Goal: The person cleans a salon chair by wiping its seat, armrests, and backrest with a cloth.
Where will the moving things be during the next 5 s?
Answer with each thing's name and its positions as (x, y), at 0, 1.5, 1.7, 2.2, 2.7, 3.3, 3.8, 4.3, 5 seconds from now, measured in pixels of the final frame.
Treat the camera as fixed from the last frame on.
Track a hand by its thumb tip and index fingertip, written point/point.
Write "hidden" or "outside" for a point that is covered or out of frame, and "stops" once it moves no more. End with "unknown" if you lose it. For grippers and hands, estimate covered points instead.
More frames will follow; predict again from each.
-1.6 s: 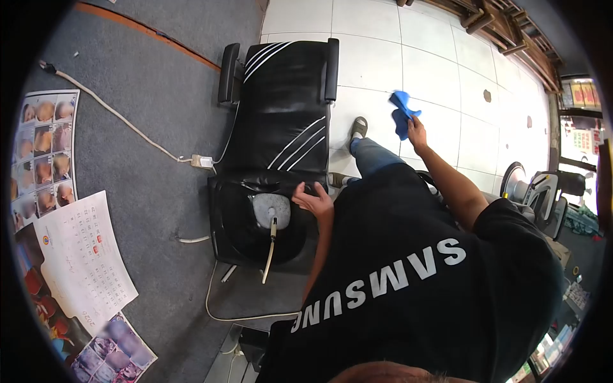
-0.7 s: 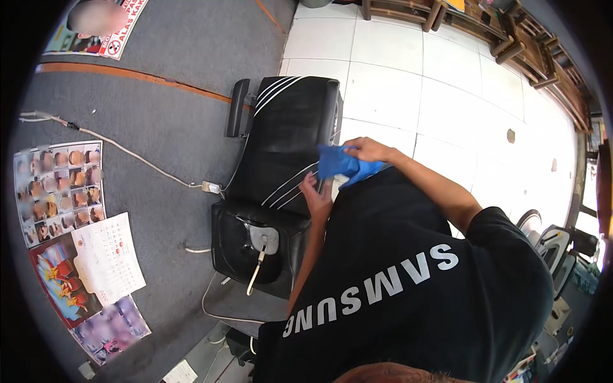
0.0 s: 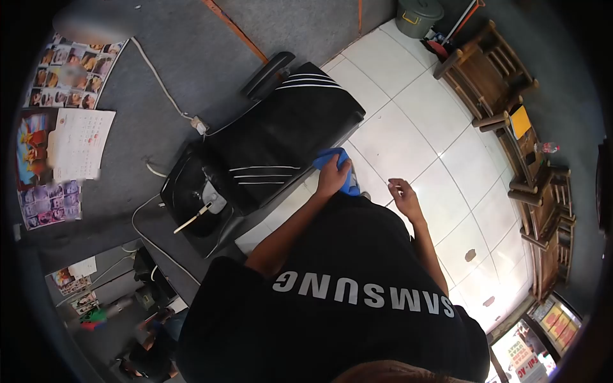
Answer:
blue cleaning cloth: (338, 167) (401, 40) (392, 38) (307, 40) (251, 80) (273, 74) (249, 105) (277, 66) (253, 95)
left hand: (350, 160)/(343, 159) (350, 135)/(348, 140) (359, 142)/(357, 147) (356, 144)/(357, 147) (397, 86)/(401, 90) (319, 139)/(326, 160) (333, 148)/(335, 169) (326, 143)/(333, 164) (332, 147)/(334, 166)
right hand: (390, 185)/(391, 180) (397, 28)/(394, 35) (383, 25)/(379, 34) (300, 34)/(307, 36) (259, 89)/(257, 88) (288, 56)/(280, 64) (249, 101)/(243, 107) (285, 52)/(277, 55) (246, 90)/(253, 93)

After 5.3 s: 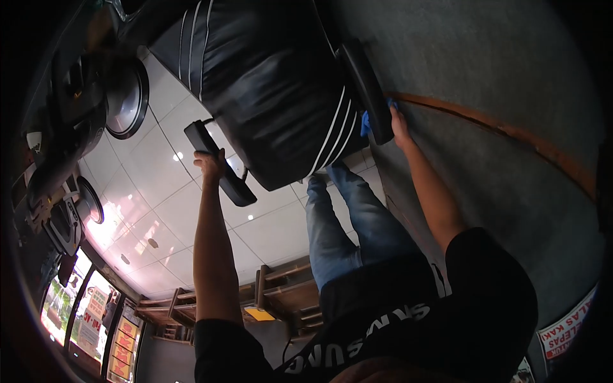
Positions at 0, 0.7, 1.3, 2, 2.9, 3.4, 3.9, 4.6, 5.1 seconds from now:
blue cleaning cloth: (367, 123) (338, 24) outside (300, 28) (307, 132) (212, 68) (315, 197) (228, 99) (318, 205)
left hand: (223, 151)/(196, 151) (223, 151)/(195, 153) (223, 151)/(196, 153) (223, 150)/(196, 153) (223, 151)/(196, 153) (222, 150)/(196, 152) (222, 149)/(197, 152) (208, 150)/(195, 154) (206, 150)/(195, 153)
right hand: (392, 103)/(386, 108) (342, 25)/(347, 31) outside (285, 26)/(294, 19) (312, 154)/(301, 147) (207, 76)/(205, 70) (316, 199)/(314, 197) (215, 115)/(218, 110) (308, 195)/(311, 194)

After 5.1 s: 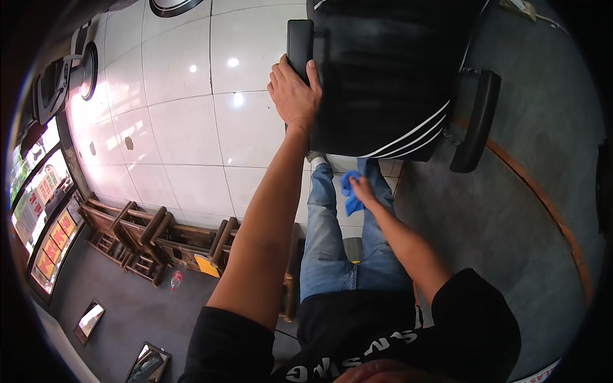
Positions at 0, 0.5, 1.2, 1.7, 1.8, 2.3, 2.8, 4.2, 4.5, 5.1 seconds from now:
blue cleaning cloth: (351, 191) (393, 15) (396, 132) (394, 106) (344, 123) (431, 167) (308, 155) (430, 166) (435, 151) (449, 123)
right hand: (348, 177)/(349, 176) outside (407, 151)/(399, 141) (375, 124)/(381, 110) (344, 153)/(337, 142) (420, 170)/(421, 167) (327, 160)/(321, 151) (431, 160)/(425, 151) (425, 144)/(427, 143) (431, 130)/(436, 126)

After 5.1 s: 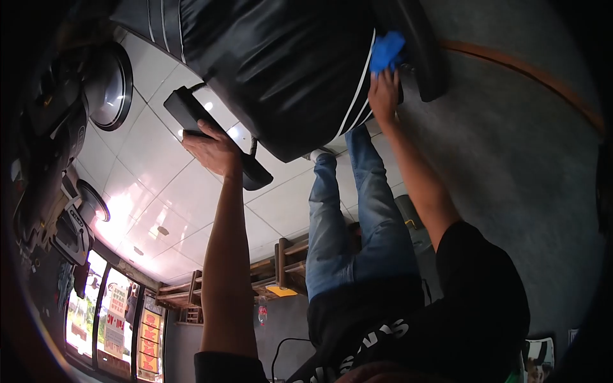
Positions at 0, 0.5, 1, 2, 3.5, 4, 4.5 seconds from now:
blue cleaning cloth: (387, 52) (385, 79) (383, 38) (385, 71) (446, 70) outside outside
right hand: (373, 73)/(377, 64) (361, 69)/(363, 75) (379, 48)/(384, 46) (394, 98)/(393, 93) (449, 68)/(446, 68) outside outside

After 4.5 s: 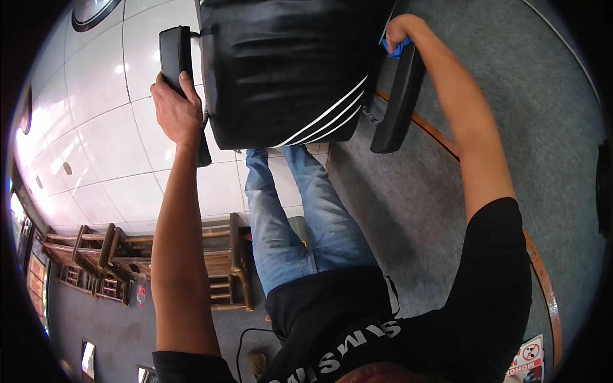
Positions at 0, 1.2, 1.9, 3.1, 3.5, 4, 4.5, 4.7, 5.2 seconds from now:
blue cleaning cloth: (396, 47) (380, 110) (218, 118) (240, 82) (200, 20) (225, 125) (208, 46) (222, 127) (207, 46)
left hand: (185, 72)/(163, 75) (183, 73)/(162, 74) (187, 74)/(165, 75) (201, 75)/(178, 75) (199, 76)/(178, 75) (195, 76)/(177, 73) (195, 78)/(178, 75) (194, 78)/(176, 73) (190, 84)/(180, 70)
right hand: (395, 50)/(392, 50) (362, 114)/(364, 106) (198, 117)/(191, 122) (254, 68)/(251, 61) (206, 11)/(198, 21) (221, 113)/(223, 118) (208, 45)/(206, 34) (220, 128)/(216, 118) (213, 35)/(206, 26)

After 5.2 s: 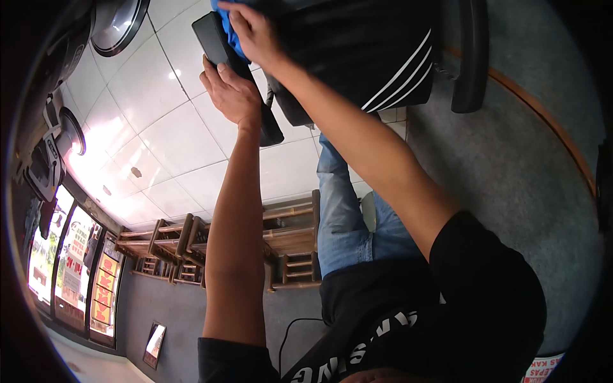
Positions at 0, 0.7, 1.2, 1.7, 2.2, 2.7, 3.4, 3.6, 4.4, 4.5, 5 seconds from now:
blue cleaning cloth: (230, 24) (227, 33) (264, 103) (208, 34) (278, 163) (260, 67) (301, 157) (284, 157) (190, 56) (214, 40) (241, 178)
left hand: (222, 65)/(210, 56) (216, 74)/(210, 58) (224, 73)/(217, 61) (223, 71)/(208, 58) (221, 71)/(207, 61) (226, 68)/(211, 61) (223, 65)/(206, 59) (210, 68)/(205, 60) (218, 188)/(220, 186) (219, 173)/(222, 169) (227, 168)/(240, 156)
right hand: (232, 12)/(221, 7) (228, 12)/(218, 9) (266, 97)/(254, 96) (211, 35)/(200, 31) (294, 149)/(290, 141) (258, 77)/(250, 65) (300, 151)/(319, 124) (291, 163)/(310, 133) (160, 43)/(169, 29) (194, 67)/(195, 55) (242, 188)/(234, 174)

